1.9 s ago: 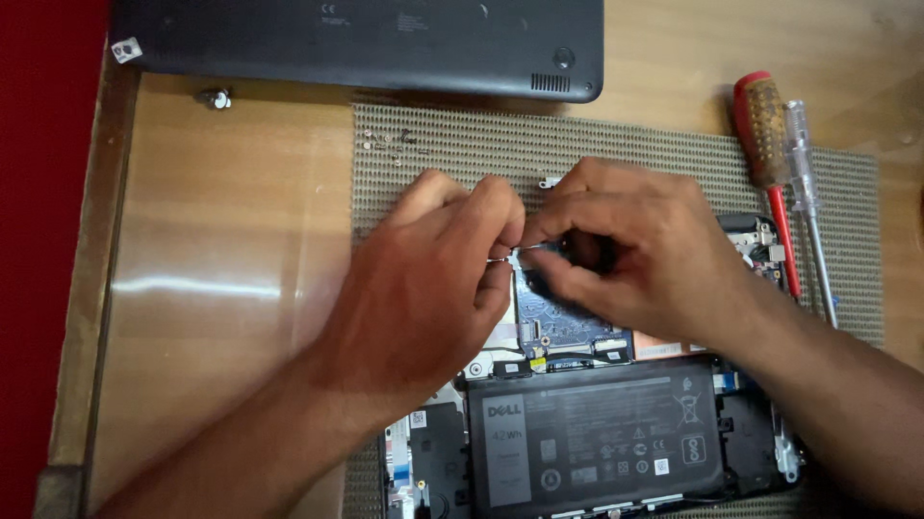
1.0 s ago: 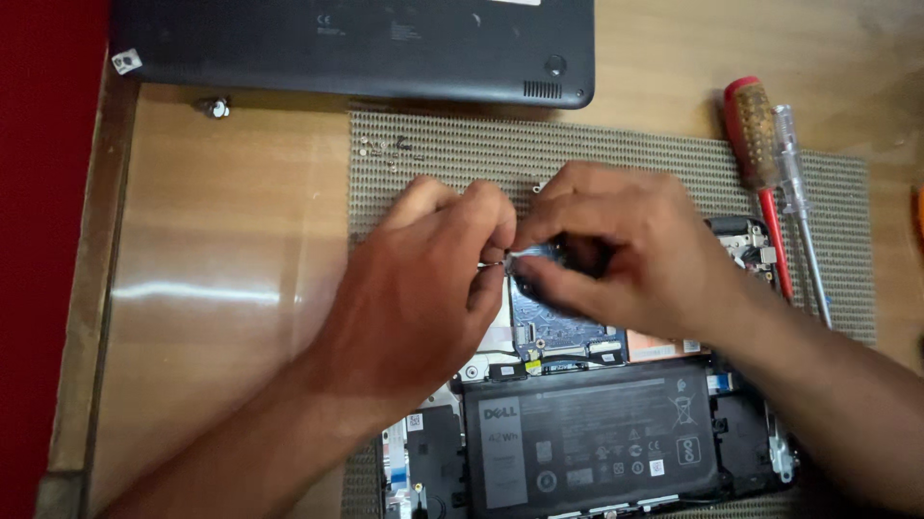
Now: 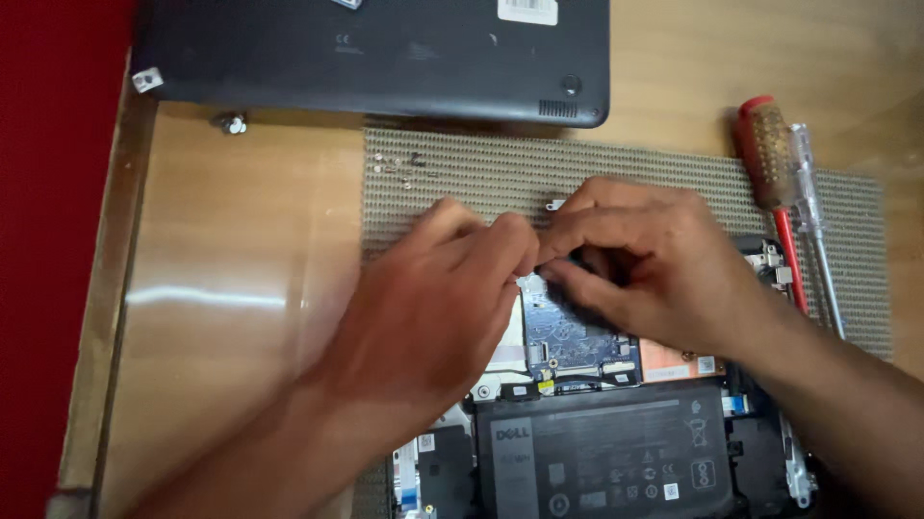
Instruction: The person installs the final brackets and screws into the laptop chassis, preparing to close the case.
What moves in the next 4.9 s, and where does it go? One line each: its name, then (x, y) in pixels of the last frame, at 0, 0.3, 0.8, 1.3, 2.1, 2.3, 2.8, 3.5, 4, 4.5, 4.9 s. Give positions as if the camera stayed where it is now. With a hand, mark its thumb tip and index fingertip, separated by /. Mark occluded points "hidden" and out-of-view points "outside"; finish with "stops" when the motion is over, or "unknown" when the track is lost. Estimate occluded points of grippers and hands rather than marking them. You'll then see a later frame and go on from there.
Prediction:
clear-handled tester screwdriver: (814, 228) (814, 228) (814, 228) (814, 228) (814, 228) (814, 228) (799, 188) outside outside (885, 382) (771, 359)
small silver Wi-Fi card bracket: (527, 281) (528, 282) (531, 284) (531, 284) (534, 281) (534, 281) (534, 281) (534, 281) (534, 281) (632, 312) (564, 299)
left hand: (490, 273)/(507, 283) (499, 280)/(517, 279) (492, 275)/(507, 281) (502, 279)/(510, 281) (492, 291)/(499, 278) (484, 274)/(492, 263) (544, 279)/(545, 271) (651, 270)/(674, 263) (700, 322)/(737, 314) (604, 320)/(632, 304) (532, 308)/(558, 291)
right hand: (543, 273)/(534, 261) (529, 278)/(538, 267) (535, 265)/(542, 260) (536, 267)/(541, 263) outside (870, 274)/(887, 276) (846, 302)/(860, 315) outside (833, 366)/(844, 346) (692, 343)/(711, 339) (606, 332)/(633, 334)

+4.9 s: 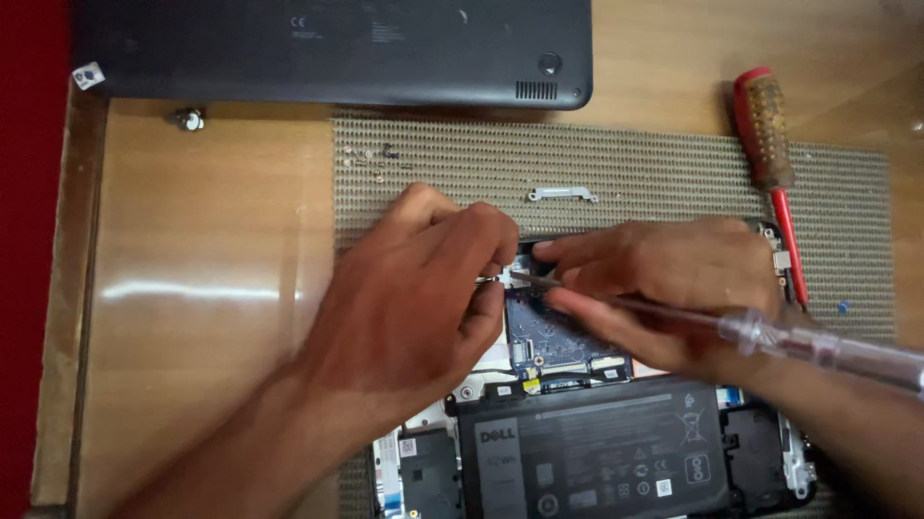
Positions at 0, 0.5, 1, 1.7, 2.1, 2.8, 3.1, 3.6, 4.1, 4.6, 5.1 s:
clear-handled tester screwdriver: (722, 327) (723, 329) (717, 335) (605, 361) (591, 384) (599, 375) (600, 377) (600, 357) (610, 349) (594, 320) (603, 321)
left hand: (479, 283)/(500, 264) (482, 286)/(500, 261) (477, 287)/(498, 268) (464, 279)/(494, 267) (467, 289)/(478, 284) (459, 271)/(477, 261) (448, 271)/(485, 258) (452, 291)/(481, 253) (477, 275)/(484, 257) (466, 273)/(490, 256) (462, 280)/(483, 247)
right hand: (549, 305)/(579, 306) (546, 297)/(574, 302) (541, 300)/(565, 303) (533, 314)/(524, 283) (542, 338)/(546, 317) (546, 332)/(561, 326) (547, 333)/(566, 322) (548, 333)/(571, 325) (560, 327)/(574, 319) (547, 333)/(558, 321) (554, 320)/(579, 320)

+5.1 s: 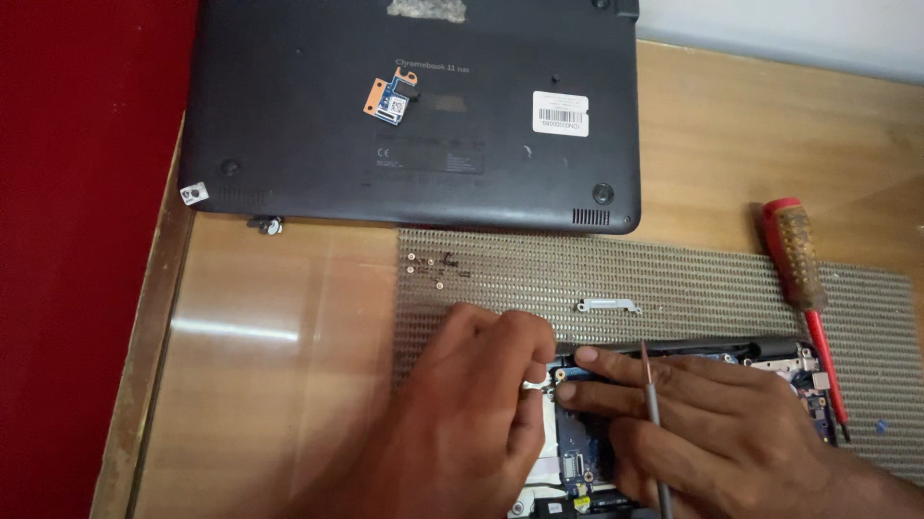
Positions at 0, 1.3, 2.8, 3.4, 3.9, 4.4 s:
clear-handled tester screwdriver: (658, 454) (754, 475) (672, 492) (662, 506) (651, 510) (675, 500)
left hand: (516, 399)/(543, 375) (535, 401)/(556, 380) (516, 388)/(533, 379) (533, 388)/(523, 396) (539, 386)/(533, 392) (521, 403)/(540, 389)
right hand: (614, 455)/(632, 449) (671, 421)/(687, 427) (635, 479)/(632, 443) (631, 503)/(625, 449) (617, 499)/(615, 448) (637, 490)/(622, 442)

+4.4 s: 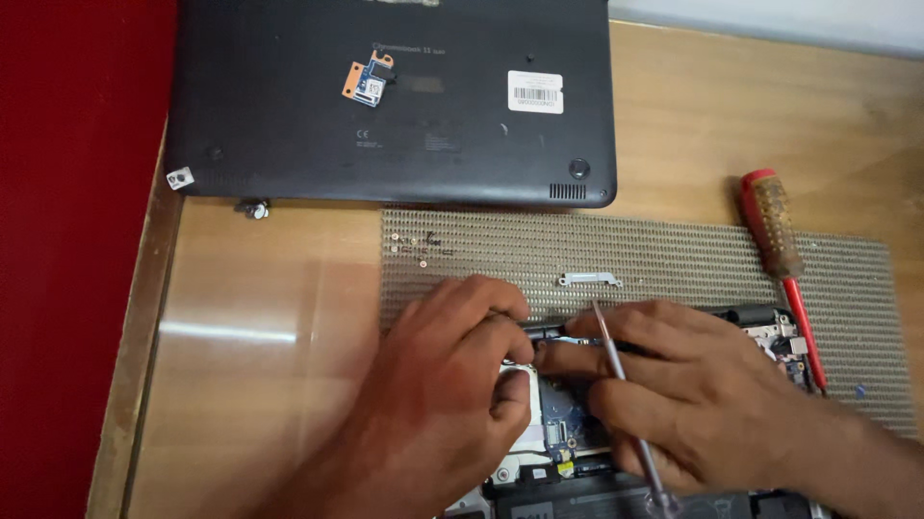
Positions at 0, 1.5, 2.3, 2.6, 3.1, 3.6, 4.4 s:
clear-handled tester screwdriver: (641, 447) (746, 423) (854, 190) (822, 219) (809, 249) (802, 236) (802, 236)
left hand: (504, 374)/(521, 359) (528, 378)/(528, 380) (525, 375)/(532, 376) (526, 367)/(531, 365) (521, 361)/(522, 377) (510, 354)/(514, 380) (360, 277)/(402, 248)
right hand: (611, 446)/(601, 407) (710, 447)/(642, 404) (859, 204)/(883, 230) (826, 235)/(866, 263) (824, 251)/(814, 245) (610, 382)/(548, 357) (584, 398)/(529, 360)

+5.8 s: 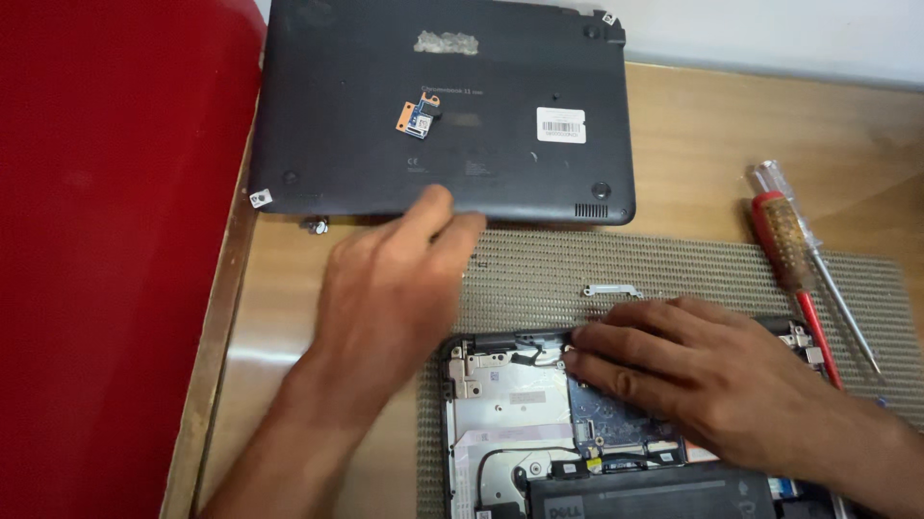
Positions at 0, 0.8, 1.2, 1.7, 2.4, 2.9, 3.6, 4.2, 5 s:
left hand: (446, 249)/(464, 236) (535, 363)/(525, 371) (522, 346)/(523, 384) (538, 391)/(559, 395) (557, 364)/(548, 374) (546, 355)/(548, 363) (439, 254)/(448, 247) (459, 274)/(476, 268) (571, 360)/(560, 380)
right hand: (630, 407)/(568, 357) (631, 387)/(575, 355) (622, 389)/(576, 360) (608, 400)/(589, 360) (623, 403)/(574, 356) (638, 410)/(577, 360) (634, 401)/(572, 358) (632, 395)/(575, 355) (630, 400)/(580, 355)

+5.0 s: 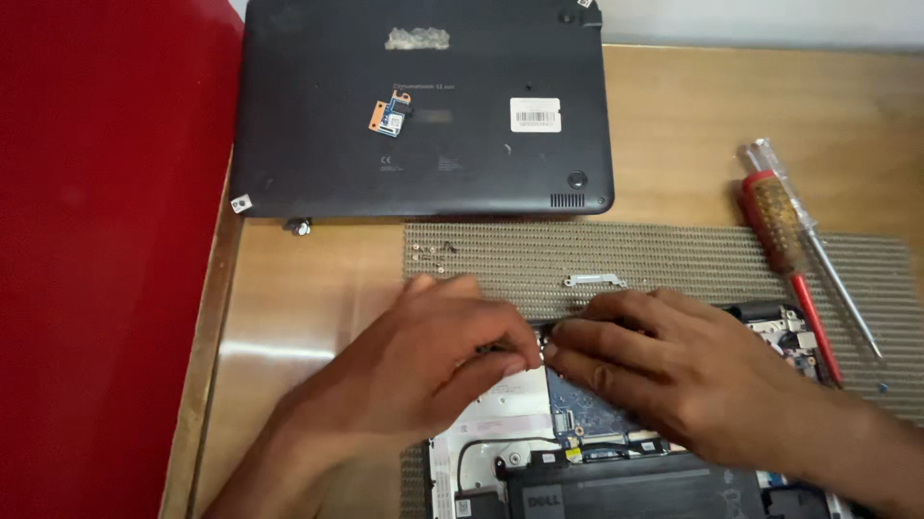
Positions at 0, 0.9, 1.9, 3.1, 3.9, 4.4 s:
red screwdriver with brown grip: (794, 272) (794, 272) (794, 272) (789, 270) (787, 272) outside
left hand: (526, 355)/(523, 374) (523, 364)/(519, 361) (519, 352)/(518, 364) (512, 345)/(528, 349) (521, 351)/(532, 358) (532, 347)/(546, 347)
right hand: (600, 392)/(549, 349) outside (830, 360)/(819, 359) (824, 350)/(854, 362) (858, 339)/(836, 333) (806, 397)/(803, 372)

